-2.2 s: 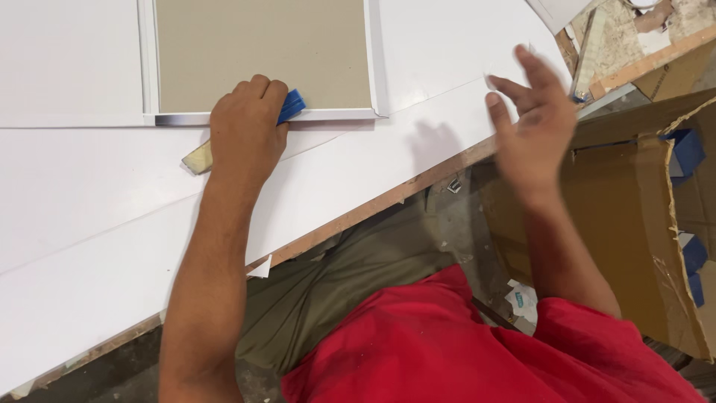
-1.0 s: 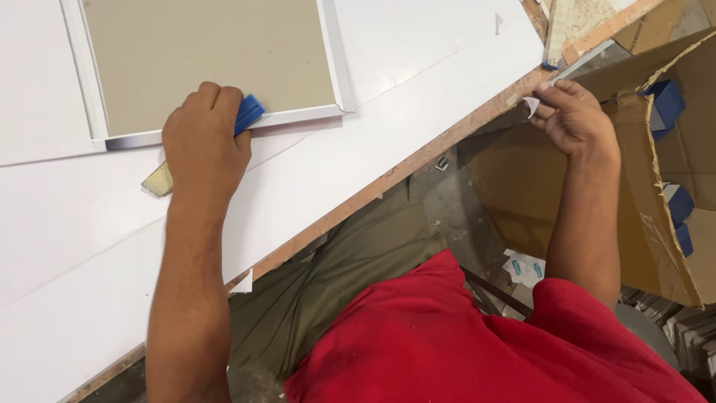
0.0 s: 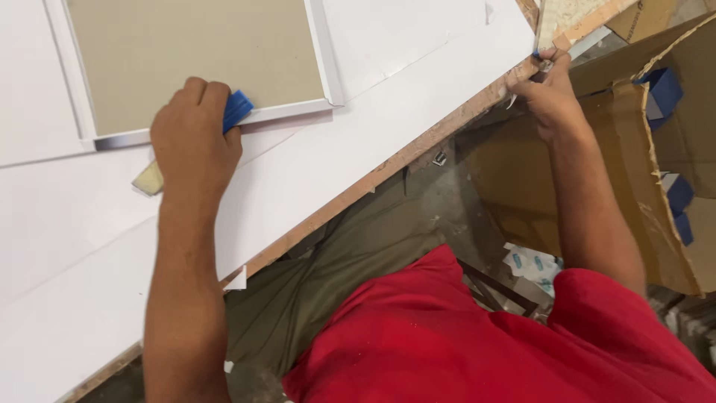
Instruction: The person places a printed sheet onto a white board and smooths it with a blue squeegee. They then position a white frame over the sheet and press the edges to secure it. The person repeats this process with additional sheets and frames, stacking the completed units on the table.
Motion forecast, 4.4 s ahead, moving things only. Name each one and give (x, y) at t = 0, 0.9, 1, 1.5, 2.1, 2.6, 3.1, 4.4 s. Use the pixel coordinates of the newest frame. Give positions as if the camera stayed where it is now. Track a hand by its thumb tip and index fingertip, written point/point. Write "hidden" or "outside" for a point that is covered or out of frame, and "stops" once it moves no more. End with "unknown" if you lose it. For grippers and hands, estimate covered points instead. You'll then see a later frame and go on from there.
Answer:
blue-tipped flat squeegee tool: (192, 143) (74, 174) (90, 174) (151, 179) (293, 128) (117, 72) (272, 1) outside
open white and grey board cover with printed back: (67, 40) (84, 60) (91, 66) (92, 64) (97, 79) (93, 56) (89, 80) (88, 58)
small white paper scrap: (511, 101) (491, 100) stops
left hand: (226, 127)/(226, 107) (80, 155)/(61, 140) (89, 160)/(69, 140) (144, 139)/(123, 124) (290, 115)/(276, 100) (122, 72)/(104, 50) outside outside
right hand: (517, 77)/(544, 55) outside outside outside outside outside outside (313, 123)/(322, 78)

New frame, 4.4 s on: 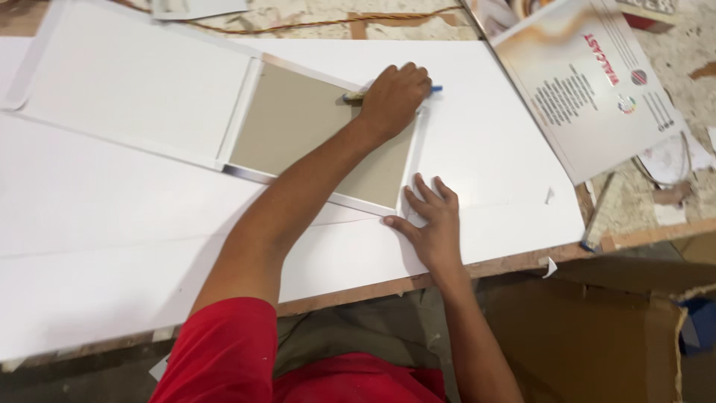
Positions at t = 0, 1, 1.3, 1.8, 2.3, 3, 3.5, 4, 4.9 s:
blue-tipped flat squeegee tool: (393, 94) (403, 80) (406, 97) (376, 172) (264, 170) (112, 255) (184, 232) (205, 213) (255, 208)
open white and grey board cover with printed back: (241, 112) (253, 101) (250, 107) (246, 108) (243, 111) (253, 157) (250, 160) (250, 148) (254, 142)
left hand: (410, 97)/(421, 97) (430, 83)/(431, 79) (427, 107)/(438, 107) (401, 188)/(412, 187) (279, 160)/(289, 155) (139, 221)/(128, 210) (203, 210)/(201, 210) (221, 189)/(219, 182) (254, 188)/(246, 179)
right hand: (385, 224)/(408, 190) (390, 220)/(412, 188) (388, 219)/(420, 189) (384, 215)/(432, 177) (380, 226)/(405, 171) (398, 196)/(413, 182) (323, 180)/(328, 145) (257, 160)/(262, 125) (260, 160)/(257, 125)

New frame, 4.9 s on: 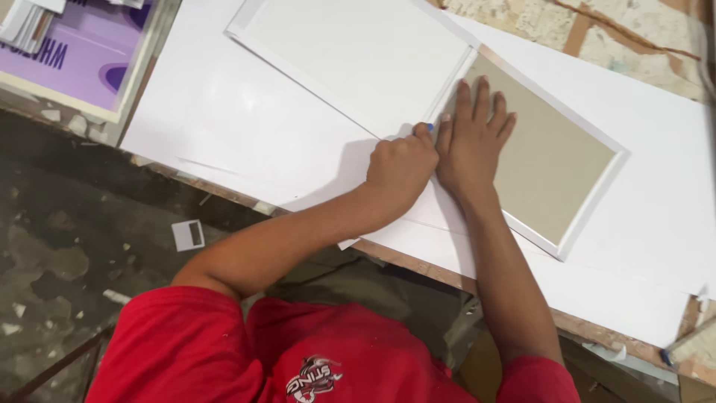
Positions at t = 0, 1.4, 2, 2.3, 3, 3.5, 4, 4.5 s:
blue-tipped flat squeegee tool: (398, 159) (298, 1) (258, 84) (285, 197) (249, 39) (246, 179) (242, 81) (251, 7)
open white and grey board cover with printed back: (445, 101) (444, 108) (451, 121) (486, 143) (482, 116) (478, 120) (482, 108) (483, 114)
left hand: (410, 141)/(408, 128) outside (252, 38)/(250, 56) (286, 144)/(287, 156) (288, 44)/(303, 36) (277, 200)/(296, 185) (292, 76)/(298, 74) outside
right hand: (443, 122)/(462, 87) (451, 92)/(480, 64) (457, 101)/(484, 76) (452, 117)/(475, 81) (334, 103)/(346, 57) stops

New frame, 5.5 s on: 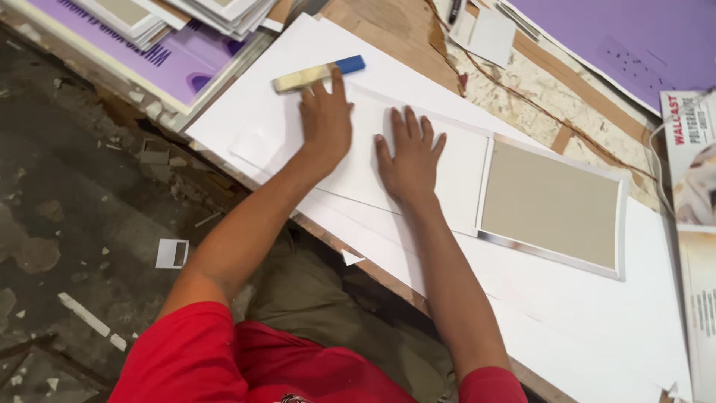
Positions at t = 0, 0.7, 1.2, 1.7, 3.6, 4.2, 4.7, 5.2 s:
blue-tipped flat squeegee tool: (319, 74) (293, 75) stops
open white and grey board cover with printed back: (484, 184) (451, 204) (396, 202) (296, 172) hidden hidden outside outside
left hand: (350, 105)/(331, 67) (330, 121)/(327, 75) (186, 71)/(184, 31) (226, 108)/(229, 88) unknown
right hand: (379, 139)/(396, 110) (436, 113)/(466, 83) (494, 147)/(522, 125) (424, 183)/(417, 181) (334, 139)/(348, 107) (334, 138)/(339, 115) (343, 140)/(347, 117) (344, 145)/(349, 120)

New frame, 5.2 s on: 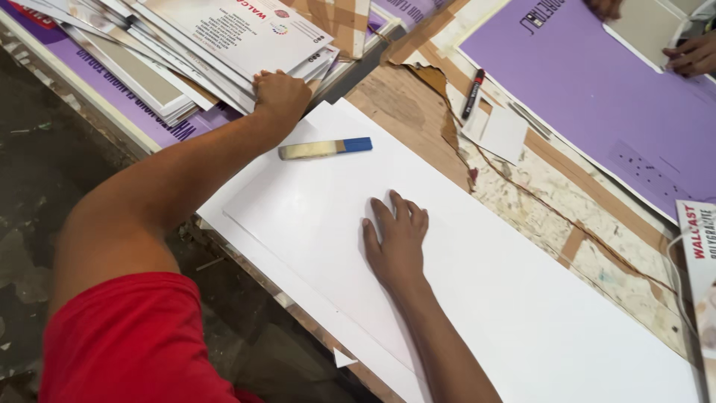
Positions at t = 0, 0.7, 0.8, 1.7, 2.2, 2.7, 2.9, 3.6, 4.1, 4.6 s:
blue-tipped flat squeegee tool: (326, 148) (322, 164) stops
left hand: (281, 98)/(281, 74) (357, 169)/(349, 158) (356, 168)/(352, 161) stops
right hand: (367, 224)/(374, 201) (373, 230)/(379, 208) (382, 229)/(388, 208) (380, 229)/(386, 212) (378, 233)/(385, 216) (384, 232)/(390, 220) stops

